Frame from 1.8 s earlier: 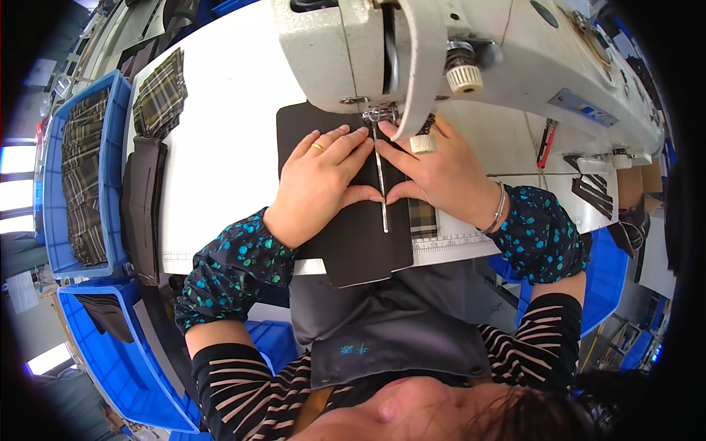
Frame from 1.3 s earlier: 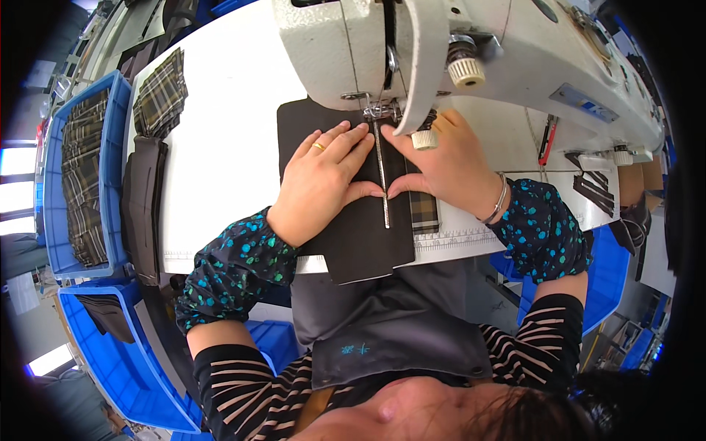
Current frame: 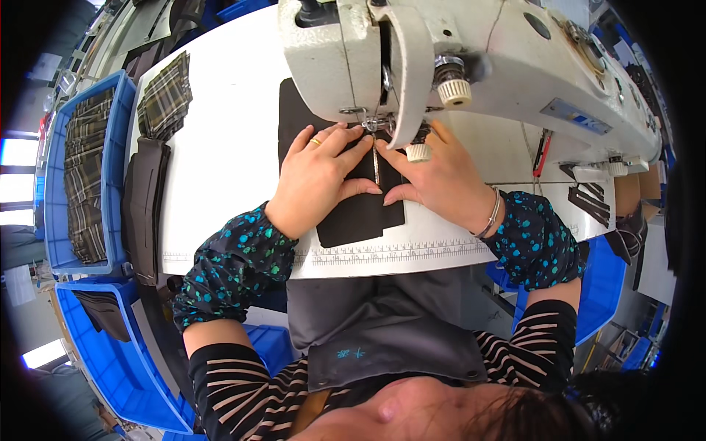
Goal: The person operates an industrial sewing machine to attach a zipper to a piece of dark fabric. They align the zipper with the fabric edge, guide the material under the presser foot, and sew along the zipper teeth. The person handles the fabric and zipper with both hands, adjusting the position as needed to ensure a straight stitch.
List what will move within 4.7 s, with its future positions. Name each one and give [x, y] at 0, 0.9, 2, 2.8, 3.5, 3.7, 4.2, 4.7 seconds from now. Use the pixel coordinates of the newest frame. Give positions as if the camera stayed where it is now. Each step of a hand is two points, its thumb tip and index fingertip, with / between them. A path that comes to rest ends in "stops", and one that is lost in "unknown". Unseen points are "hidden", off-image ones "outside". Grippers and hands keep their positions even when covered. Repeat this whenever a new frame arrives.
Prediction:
dark fabric panel with zipper and plaid lining: [360, 165] [348, 142] [346, 140] stops
left hand: [372, 192]/[367, 139] [369, 212]/[369, 162] [363, 215]/[368, 182] [354, 176]/[354, 164] [357, 204]/[377, 181] [359, 205]/[378, 181] [360, 202]/[377, 180] [373, 212]/[376, 179]
right hand: [390, 204]/[375, 147] [390, 217]/[382, 173] [389, 211]/[382, 165] [398, 201]/[396, 189] [405, 208]/[410, 207] [404, 208]/[411, 208] [405, 210]/[410, 209] [407, 191]/[409, 179]

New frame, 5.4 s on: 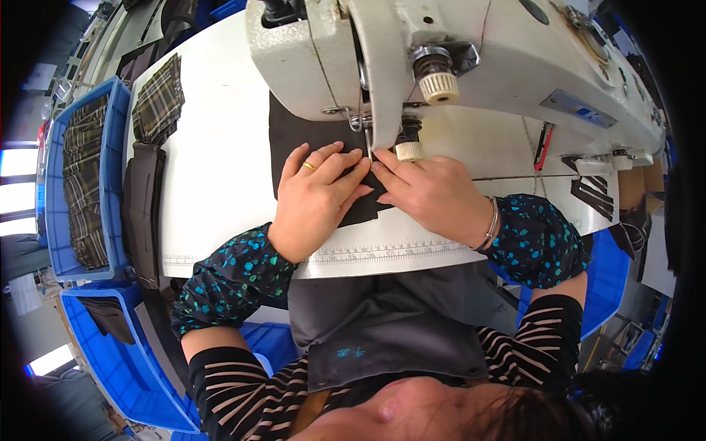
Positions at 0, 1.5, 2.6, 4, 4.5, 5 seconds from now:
dark fabric panel with zipper and plaid lining: [335, 131] [325, 127] [305, 120] [309, 112] [304, 120] [303, 132]
left hand: [363, 190]/[365, 162] [368, 181]/[366, 151] [366, 168]/[364, 140] [375, 169]/[374, 137] [369, 168]/[369, 138] [363, 168]/[347, 156]
right hand: [391, 207]/[383, 170] [393, 160]/[396, 152] [394, 163]/[397, 151] [651, 170]/[651, 161] [663, 166]/[662, 157] [659, 157]/[660, 148]

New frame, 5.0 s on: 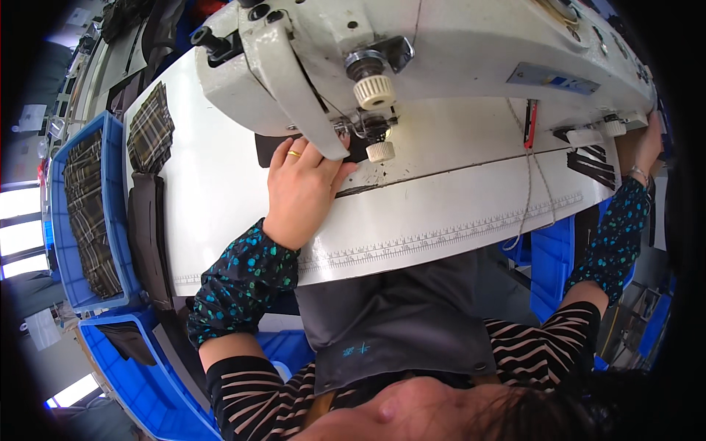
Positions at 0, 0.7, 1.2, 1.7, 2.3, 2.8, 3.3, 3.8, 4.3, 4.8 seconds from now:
dark fabric panel with zipper and plaid lining: [289, 139] [389, 127] [406, 132] [415, 126] [430, 120] [419, 127] [413, 120] [396, 123] [388, 126] [386, 125]
left hand: [351, 165]/[335, 155] [370, 194]/[349, 163] [359, 187]/[347, 163] [384, 164]/[383, 139] [368, 146]/[382, 121] [367, 164]/[374, 138] [314, 187]/[314, 170] [293, 158]/[291, 150] [309, 143]/[332, 114] [316, 139]/[334, 110]

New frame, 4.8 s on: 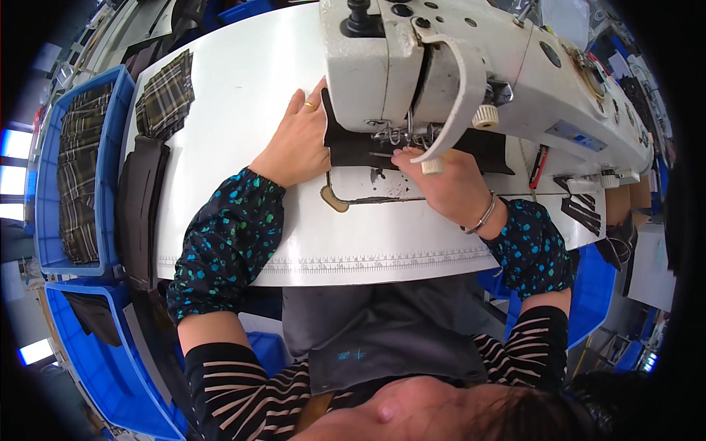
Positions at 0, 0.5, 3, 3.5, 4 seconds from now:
left hand: [336, 144]/[360, 120] [325, 150]/[348, 118] [357, 174]/[375, 146] [359, 179]/[379, 146] [362, 168]/[379, 148]
right hand: [408, 174]/[398, 163] [404, 172]/[395, 158] [658, 156]/[653, 160] [646, 173]/[646, 168] [648, 184]/[649, 179]

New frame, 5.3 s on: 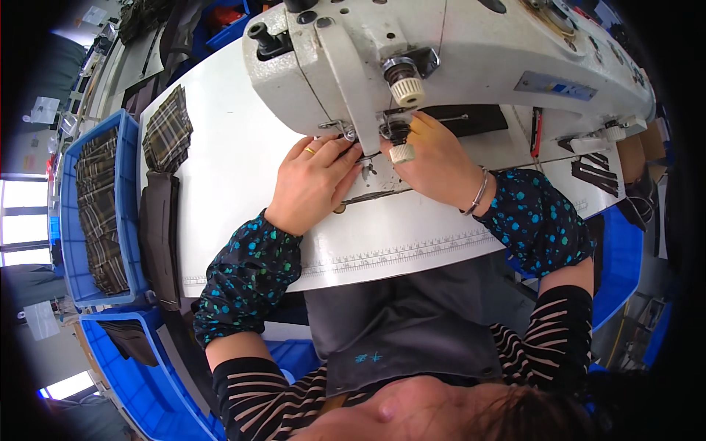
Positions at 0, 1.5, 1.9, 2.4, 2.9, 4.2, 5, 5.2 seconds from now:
dark fabric panel with zipper and plaid lining: [410, 123] [425, 170] [408, 198] [411, 202] [411, 199] [407, 186] [411, 185] [423, 182]
left hand: [353, 167]/[359, 147] [354, 179]/[353, 153] [359, 187]/[355, 155] [370, 206]/[359, 159] [372, 204]/[356, 158] [361, 244]/[357, 233] [379, 259]/[377, 254] [388, 255]/[381, 255]
right hand: [398, 158]/[391, 145] [416, 177]/[405, 157] [407, 217]/[386, 183] [397, 210]/[390, 166] [397, 207]/[384, 161] [416, 244]/[394, 222] [488, 165]/[473, 140] [481, 221]/[469, 214]

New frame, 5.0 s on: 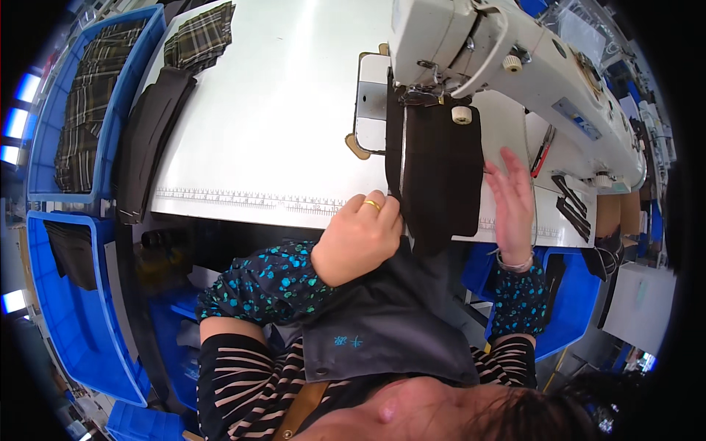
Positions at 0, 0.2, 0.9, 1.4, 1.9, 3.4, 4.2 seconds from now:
dark fabric panel with zipper and plaid lining: [432, 165] [441, 168] [434, 172] [432, 174] [425, 172] [424, 146] [430, 131]
left hand: [381, 227]/[380, 221] [390, 225]/[383, 224] [380, 237]/[372, 238] [365, 215]/[374, 193] [379, 216]/[394, 169] [386, 166]/[392, 123] [387, 156]/[393, 131]
right hand: [501, 173]/[491, 151] [479, 221]/[468, 212] [469, 254]/[475, 255] [392, 250]/[391, 212] [399, 220]/[406, 173] [401, 175]/[407, 125] [404, 186]/[405, 141]

